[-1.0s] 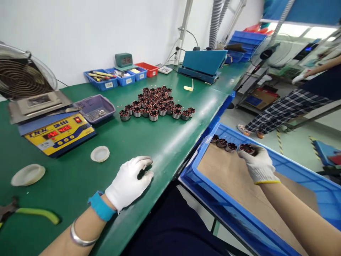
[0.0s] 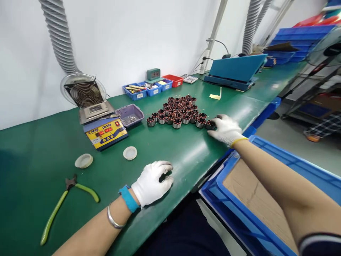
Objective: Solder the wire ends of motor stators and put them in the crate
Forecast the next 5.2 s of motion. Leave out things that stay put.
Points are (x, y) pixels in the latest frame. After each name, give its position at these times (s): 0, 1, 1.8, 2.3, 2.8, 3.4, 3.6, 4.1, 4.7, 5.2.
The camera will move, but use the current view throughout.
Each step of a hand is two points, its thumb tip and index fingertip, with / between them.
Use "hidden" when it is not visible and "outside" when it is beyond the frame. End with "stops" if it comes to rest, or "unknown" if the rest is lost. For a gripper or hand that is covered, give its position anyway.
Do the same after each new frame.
copper-wound motor stator: (211, 125) (191, 144) (189, 145) (154, 171) (154, 178) (131, 197) (152, 181) (155, 176) (146, 169) (155, 173)
left hand: (167, 176)/(173, 171) (168, 175)/(171, 171) (169, 179)/(172, 170) (149, 152)/(161, 160) (150, 154)/(150, 163) (136, 146)/(149, 156) (151, 149)/(160, 163) (166, 161)/(169, 163) (146, 162)/(150, 156) (156, 154)/(155, 160)
right hand: (207, 130)/(210, 122) (257, 170)/(262, 168) (186, 149)/(188, 140) (168, 174)/(160, 148) (161, 164)/(166, 167) (156, 174)/(154, 178) (160, 168)/(158, 172) (162, 160)/(164, 163) (156, 163)/(155, 157) (165, 163)/(166, 166)

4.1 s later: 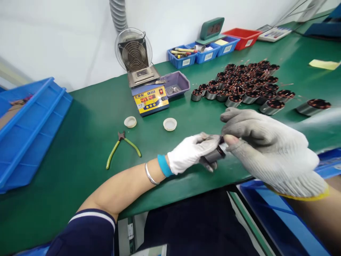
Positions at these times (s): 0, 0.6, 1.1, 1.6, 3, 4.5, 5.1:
copper-wound motor stator: (214, 151) (200, 141) (207, 149) (219, 144) (210, 162) (201, 145) (212, 130)
left hand: (223, 140)/(224, 144) (198, 134)/(199, 130) (205, 130)/(202, 136) (198, 124)/(207, 130) (220, 140)/(227, 158) (208, 134)/(200, 133) (232, 175)/(221, 165)
right hand: (223, 136)/(225, 141) (207, 139)/(203, 133) (220, 142)/(219, 146) (231, 150)/(232, 149) (220, 156)/(221, 157) (196, 149)/(198, 136) (209, 137)/(215, 125)

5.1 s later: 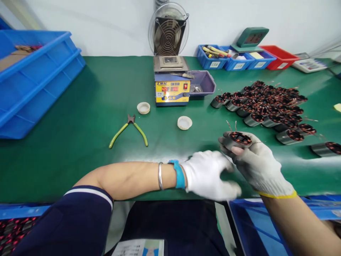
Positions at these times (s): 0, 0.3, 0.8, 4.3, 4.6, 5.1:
copper-wound motor stator: (237, 142) (201, 126) (196, 123) hidden hidden outside
left hand: (239, 190)/(229, 177) (217, 213)/(234, 185) (224, 206)/(233, 183) (221, 181)/(224, 168) (223, 182)/(225, 168) (221, 184)/(225, 166)
right hand: (228, 148)/(233, 137) (200, 130)/(203, 120) (195, 123)/(197, 119) unknown

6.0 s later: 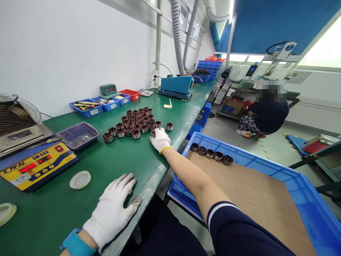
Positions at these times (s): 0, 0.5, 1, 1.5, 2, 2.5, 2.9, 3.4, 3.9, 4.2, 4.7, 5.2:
copper-wound motor stator: (155, 132) (102, 188) (102, 194) (107, 194) (112, 197) (109, 204) (110, 199) (101, 182) (103, 187) (101, 195) (107, 193) (104, 200)
left hand: (137, 194)/(136, 181) (90, 170)/(113, 174) (103, 169)/(118, 171) (110, 168)/(118, 181) (108, 174)/(107, 173) unknown
right hand: (149, 137)/(153, 132) (105, 213)/(102, 176) (103, 180)/(104, 178) (112, 174)/(117, 175) (105, 185)/(109, 183) (104, 189)/(107, 187) (103, 187)/(107, 186) (118, 160)/(121, 153) (106, 169)/(108, 170) (100, 181)/(106, 180) (107, 173)/(112, 176) (104, 171)/(118, 171)

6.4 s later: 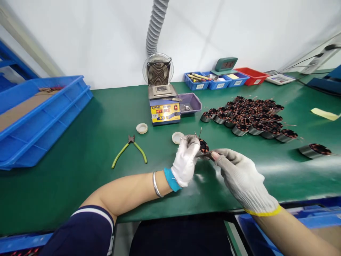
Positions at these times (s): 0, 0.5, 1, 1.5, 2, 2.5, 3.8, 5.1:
copper-wound motor stator: (202, 149) (204, 148) (216, 173) (209, 159) (217, 182) (221, 172) (210, 157) (194, 131)
right hand: (208, 151)/(212, 155) (216, 147)/(216, 153) (224, 159)/(221, 165) (217, 155)/(215, 157) (219, 162)/(216, 167) (229, 158)/(227, 165) (202, 160)/(205, 145) (188, 135)/(193, 127)

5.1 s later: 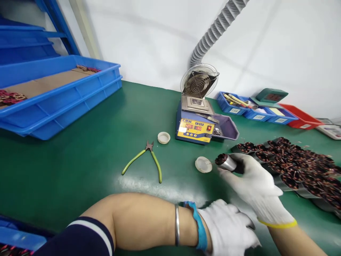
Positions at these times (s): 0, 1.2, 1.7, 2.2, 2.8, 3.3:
copper-wound motor stator: (226, 163) hidden (211, 86) (239, 88) hidden hidden

